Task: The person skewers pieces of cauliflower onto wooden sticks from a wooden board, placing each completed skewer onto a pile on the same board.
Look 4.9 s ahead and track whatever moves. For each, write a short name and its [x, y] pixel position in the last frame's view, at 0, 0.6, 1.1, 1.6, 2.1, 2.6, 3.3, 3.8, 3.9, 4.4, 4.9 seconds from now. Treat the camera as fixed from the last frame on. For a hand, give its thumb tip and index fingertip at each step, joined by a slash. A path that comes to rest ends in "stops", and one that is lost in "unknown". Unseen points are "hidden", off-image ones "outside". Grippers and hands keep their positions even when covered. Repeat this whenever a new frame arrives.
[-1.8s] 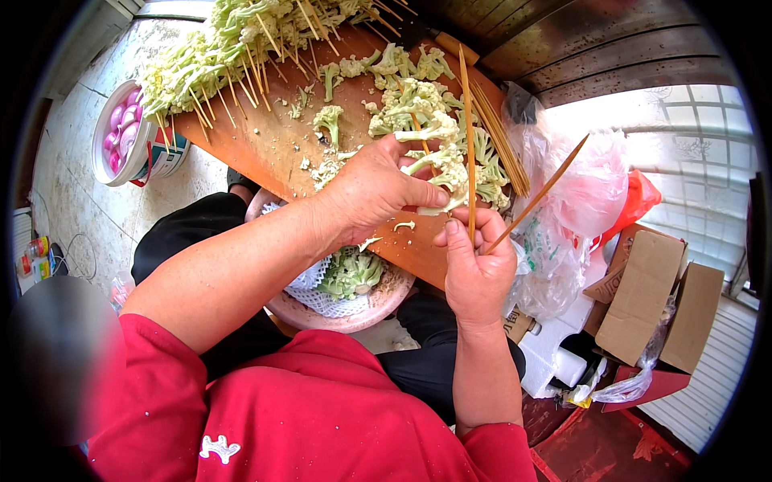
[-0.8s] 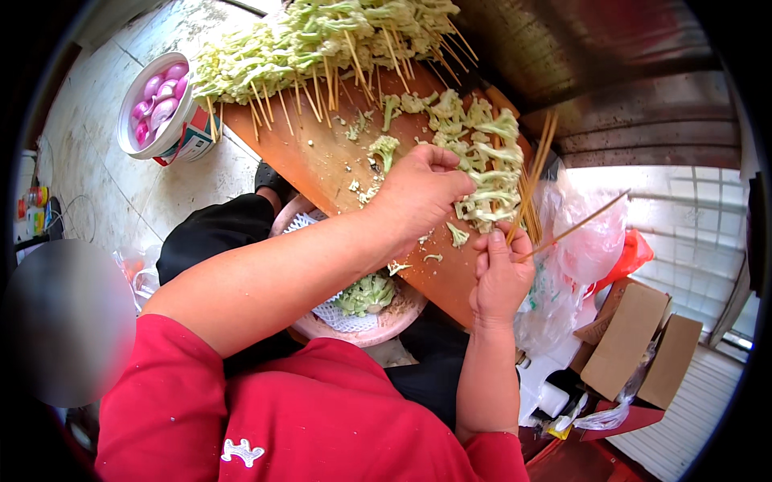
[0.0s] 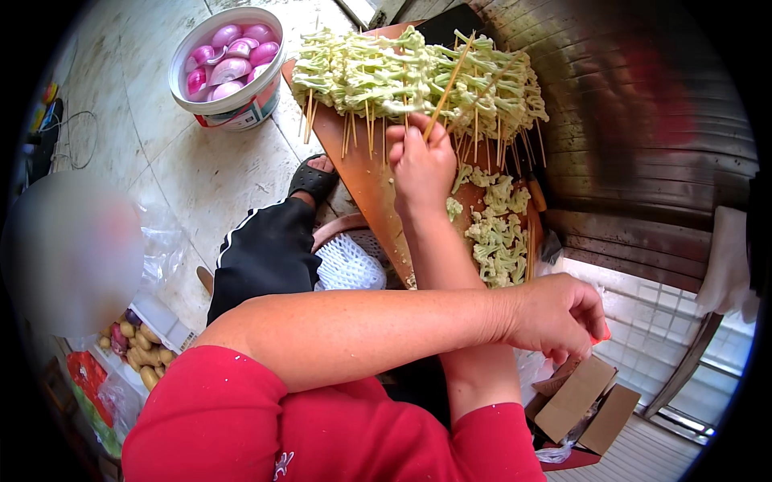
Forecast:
wooden skewer: [449, 89] [492, 192] [560, 265] [545, 275] [516, 271] [514, 270] [511, 279] [517, 271] [520, 271] [549, 276] [543, 280]
wooden skewer: hidden hidden [562, 270] [558, 284] [527, 271] [526, 271] [525, 277] [533, 269] [536, 270] [558, 291] [551, 294]
wooden skewer: hidden hidden [574, 295] [565, 298] [530, 284] [536, 281] [538, 291] [543, 280] [543, 280] [565, 306] [557, 305]
cauliflower floret: hidden hidden hidden hidden [531, 226] [531, 213] [532, 234] [525, 289] [524, 293] [540, 301] [535, 304]
left hand: [585, 357]/[594, 343] [593, 300]/[593, 291] [501, 234]/[500, 229] [470, 249]/[472, 236] [523, 224]/[522, 218] [525, 213]/[520, 198] [521, 232]/[519, 223] [515, 288]/[514, 280] [516, 295]/[513, 285] [500, 280]/[499, 275] [457, 288]/[466, 281]
right hand: [411, 130]/[411, 117] [460, 259]/[462, 244] [533, 311]/[522, 301] [532, 323]/[520, 315] [507, 319]/[501, 311] [507, 321]/[500, 313] [505, 328]/[500, 320] [507, 316]/[502, 311] [512, 314]/[505, 311] [532, 318]/[525, 313] [529, 322]/[525, 316]

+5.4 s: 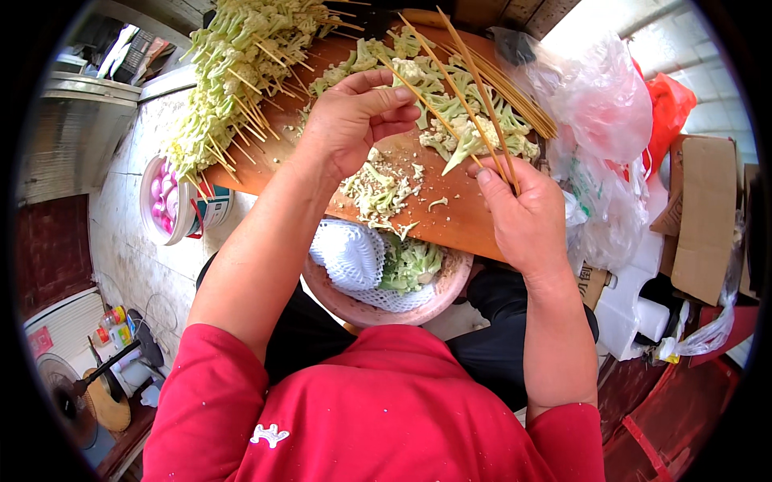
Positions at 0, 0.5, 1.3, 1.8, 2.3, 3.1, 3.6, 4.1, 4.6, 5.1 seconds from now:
wooden skewer: [434, 114] [419, 115] [432, 132] [435, 138] [433, 126] [458, 103] [426, 128] [428, 130] [433, 141] [428, 134]
wooden skewer: [460, 94] [445, 98] [460, 116] [460, 122] [460, 115] [492, 94] [453, 112] [456, 114] [463, 120] [455, 116]
wooden skewer: [485, 96] [474, 101] [495, 106] [491, 108] [485, 99] [520, 104] [481, 105] [487, 106] [505, 111] [485, 102]
cauliflower floret: [469, 143] [459, 144] [470, 157] [471, 160] [463, 151] [491, 140] [466, 157] [467, 161] [473, 171] [461, 161]
cauliflower floret: [405, 72] [367, 55] [391, 72] [397, 82] [448, 123] [474, 113] [445, 132] [447, 136] [453, 145] [446, 141]
cauliflower floret: hidden hidden hidden hidden hidden hidden [364, 63] [366, 64] [379, 87] [421, 115]
left hand: [398, 89]/[394, 81] [354, 64]/[369, 63] [373, 79]/[381, 84] [381, 85]/[393, 94] [436, 128]/[440, 137] [420, 132]/[410, 129] [355, 68]/[354, 63] [362, 72]/[356, 68] [373, 92]/[372, 90] [422, 122]/[417, 124]
right hand: [485, 175]/[481, 174] [475, 177]/[471, 176] [483, 189]/[478, 187] [482, 192]/[476, 192] [475, 177]/[469, 178] [503, 171]/[496, 168] [478, 185]/[470, 183] [479, 188]/[474, 186] [489, 195]/[482, 195] [474, 186]/[468, 189]

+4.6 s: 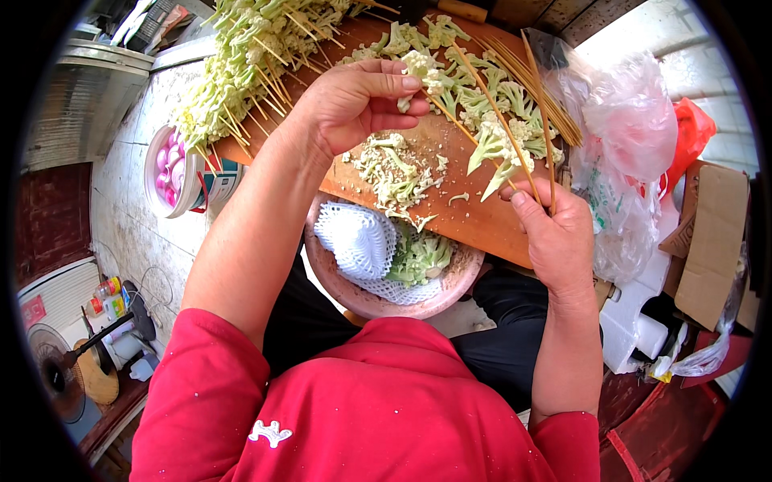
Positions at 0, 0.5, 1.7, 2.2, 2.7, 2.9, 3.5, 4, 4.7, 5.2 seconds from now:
wooden skewer: [467, 135] [462, 127] [533, 106] [475, 125] [464, 124] [467, 123] [469, 134] [469, 123] [470, 122] [456, 109]
wooden skewer: [499, 117] [492, 113] [571, 105] [508, 114] [497, 114] [500, 112] [500, 120] [499, 111] [500, 99] [491, 96]
wooden skewer: [543, 114] [524, 102] [608, 126] [539, 109] [529, 111] [534, 110] [537, 118] [532, 106] [546, 103] [533, 101]
cauliflower floret: [504, 170] [493, 159] [552, 151] [510, 166] [501, 163] [504, 163] [506, 171] [502, 161] [494, 156] [484, 147]
cauliflower floret: [487, 141] [480, 136] [544, 126] [497, 142] [487, 140] [489, 139] [492, 148] [488, 138] [483, 133] [472, 122]
cauliflower floret: [417, 72] [458, 107] [530, 89] [475, 112] [465, 113] [468, 112] [468, 123] [468, 112] [468, 96] [450, 94]
cauliflower floret: hidden hidden [486, 132] [427, 68] [409, 50] [414, 51] [429, 74] [452, 82] [445, 70] [429, 67]
left hand: [412, 77]/[409, 74] [459, 114]/[452, 115] [486, 139]/[473, 118] [419, 48]/[432, 56] [397, 56]/[392, 45] [402, 55]/[396, 45] [416, 80]/[417, 72] [441, 90]/[435, 77] [458, 107]/[457, 87] [392, 170]/[401, 158]
right hand: [519, 196]/[511, 195] [505, 186]/[497, 188] [560, 179]/[549, 176] [522, 191]/[514, 188] [513, 189]/[506, 188] [517, 189]/[510, 188] [519, 196]/[510, 193] [513, 185]/[505, 183] [506, 181]/[493, 184] [495, 172]/[483, 174]

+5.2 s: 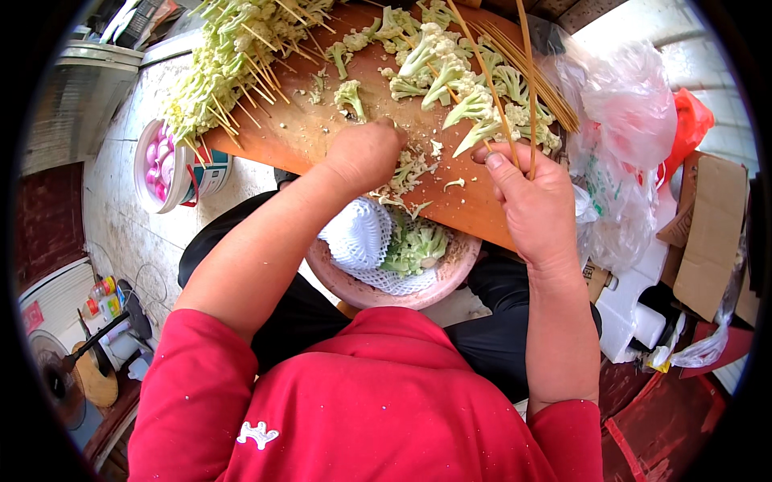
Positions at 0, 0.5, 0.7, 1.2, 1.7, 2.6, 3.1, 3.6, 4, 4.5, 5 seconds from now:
wooden skewer: [451, 93] [459, 96] [503, 71] [480, 79] [457, 93] [440, 99] [437, 99] [446, 105] [437, 106] [434, 108] [425, 97]
wooden skewer: [487, 80] [496, 80] [535, 65] [494, 81] [466, 91] [453, 107] [448, 107] [450, 123] [443, 123] [441, 117] [447, 81]
wooden skewer: [531, 84] [544, 86] [610, 99] [570, 95] [513, 94] [496, 113] [476, 115] [439, 152] [427, 167] [421, 171] [483, 123]
cauliflower floret: [480, 131] [492, 141] [523, 121] hidden hidden hidden hidden [485, 145] [479, 151] [474, 148] [458, 137]
cauliflower floret: [468, 106] [480, 115] [515, 95] hidden hidden hidden hidden [468, 125] [462, 128] [458, 126] [444, 115]
cauliflower floret: [445, 77] [457, 87] [501, 59] hidden hidden hidden hidden [441, 103] [436, 106] [434, 103] [421, 84]
cauliflower floret: [423, 49] [438, 55] [491, 19] hidden hidden hidden hidden [417, 78] [413, 82] [412, 75] [400, 57]
cauliflower floret: hidden [394, 60] [426, 70] [473, 155] [472, 172] [374, 38] [388, 41] [399, 57] [398, 64] [401, 62] [394, 44]
left hand: [384, 157]/[394, 145] [392, 64]/[390, 63] [411, 81]/[405, 67] [466, 167]/[462, 147] [459, 179]/[456, 165] [361, 46]/[362, 39] [367, 49]/[369, 46] [378, 61]/[375, 58] [384, 72]/[383, 68] [390, 74]/[390, 69] [381, 59]/[370, 49]
right hand: [493, 157]/[479, 160] [502, 170]/[494, 168] [519, 157]/[506, 150] [493, 159]/[493, 151] [490, 167]/[492, 167] [499, 172]/[496, 174] [494, 174]/[498, 172] [497, 176]/[501, 176] [492, 176]/[495, 174] [487, 172]/[491, 161] [475, 168]/[475, 158]

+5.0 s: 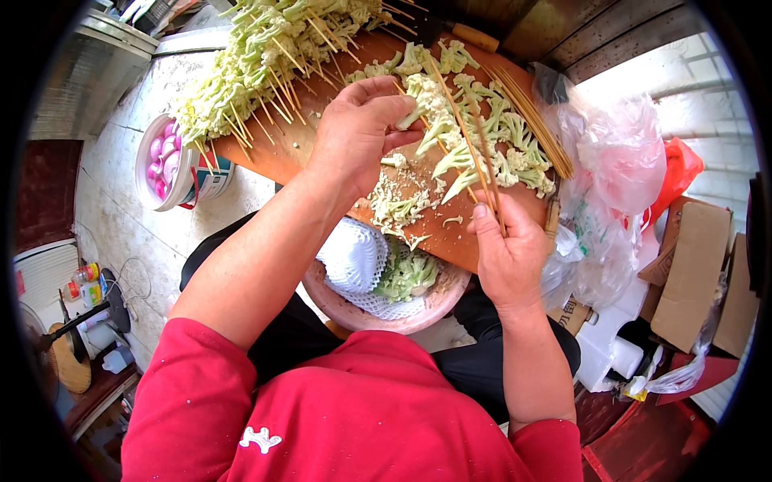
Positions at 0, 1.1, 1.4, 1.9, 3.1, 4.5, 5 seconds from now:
wooden skewer: [440, 140] [414, 90] [285, 72] [247, 76] hidden hidden hidden
wooden skewer: [462, 127] hidden hidden hidden [696, 186] [660, 149] [652, 142]
wooden skewer: [490, 169] [514, 114] [349, 12] [261, 43] [719, 221] [687, 186] [683, 182]
left hand: [405, 98]/[394, 85] [325, 69]/[305, 45] [298, 79]/[275, 42] [305, 83]/[299, 50] [523, 192]/[540, 165] [484, 140]/[470, 138] [540, 159]/[528, 152]
right hand: [478, 209]/[478, 200] [438, 162]/[440, 154] [319, 125]/[326, 110] [267, 101]/[270, 94] [665, 213]/[654, 194] [630, 201]/[617, 189] [622, 205]/[610, 192]

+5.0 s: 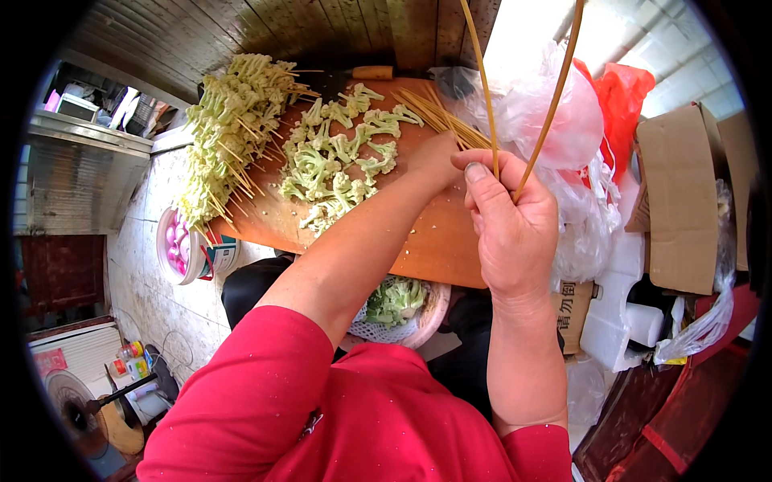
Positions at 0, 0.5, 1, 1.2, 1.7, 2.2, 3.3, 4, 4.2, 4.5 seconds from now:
wooden skewer: [485, 84] [448, 86] [448, 83] [448, 85] [442, 83] [312, 184] [333, 171] [366, 127] [362, 134] [361, 156]
wooden skewer: [555, 99] [517, 93] [517, 93] [520, 91] [514, 89] [347, 174] [366, 146] [420, 120] [414, 127] [386, 134]
left hand: [463, 156]/[456, 154] [394, 123]/[392, 107] [361, 144]/[360, 138] [367, 135]/[369, 127] [379, 114]/[377, 109] [282, 147]/[291, 146] [329, 170]/[343, 174] [374, 168]/[363, 162] [372, 168]/[361, 167] [325, 131]/[335, 137]
right hand: [475, 167]/[461, 161] [449, 173]/[439, 172] [452, 173]/[442, 172] [451, 174]/[442, 173] [449, 173]/[438, 174] [372, 223]/[369, 224] [381, 214]/[380, 212] [416, 183]/[421, 191] [419, 190]/[421, 194] [410, 199]/[416, 209]

